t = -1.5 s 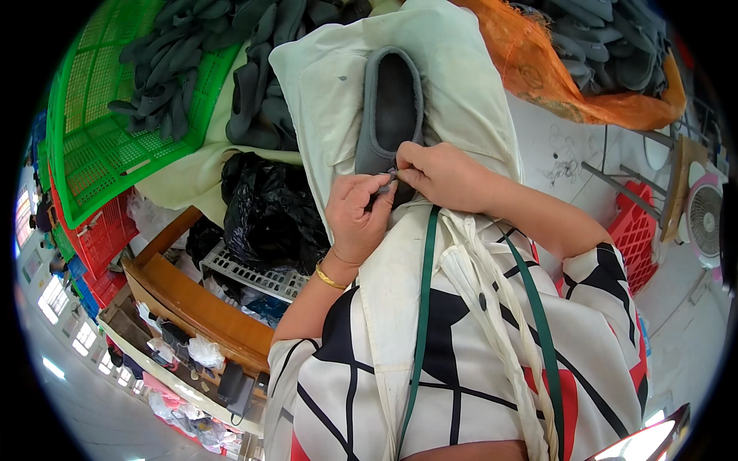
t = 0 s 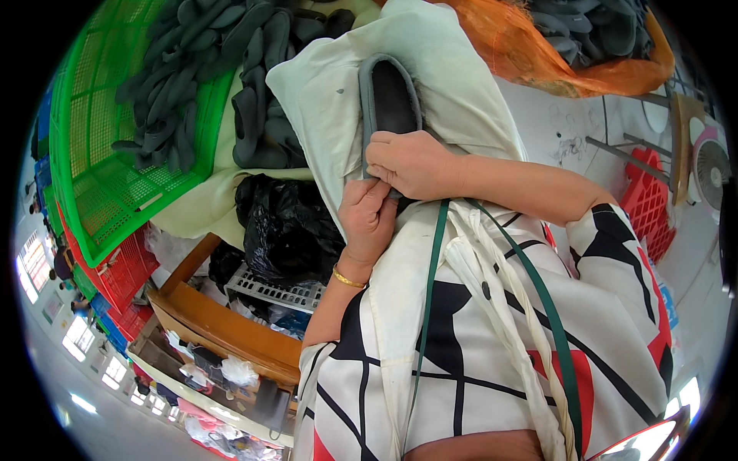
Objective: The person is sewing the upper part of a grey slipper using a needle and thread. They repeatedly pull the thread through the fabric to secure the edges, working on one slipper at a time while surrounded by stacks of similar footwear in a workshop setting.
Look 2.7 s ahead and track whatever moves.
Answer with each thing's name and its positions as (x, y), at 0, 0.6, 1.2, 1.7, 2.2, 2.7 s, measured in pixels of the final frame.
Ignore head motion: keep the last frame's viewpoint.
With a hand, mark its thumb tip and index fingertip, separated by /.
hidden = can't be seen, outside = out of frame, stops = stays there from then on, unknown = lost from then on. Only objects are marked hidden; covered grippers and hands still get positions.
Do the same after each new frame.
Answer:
grey slipper: (390, 124) (389, 123) (389, 119) (387, 88) (386, 133) (347, 121)
sewing needle with thread: hidden (358, 137) (361, 135) (352, 130) (395, 73) hidden
left hand: (391, 197)/(392, 181) (390, 195)/(390, 177) (389, 191)/(391, 178) (393, 185)/(396, 174) (401, 185)/(376, 182) (314, 175)/(300, 166)
right hand: (376, 169)/(384, 165) (360, 136)/(375, 151) (364, 140)/(375, 150) (357, 122)/(364, 133) (398, 82)/(401, 90) (372, 104)/(375, 112)

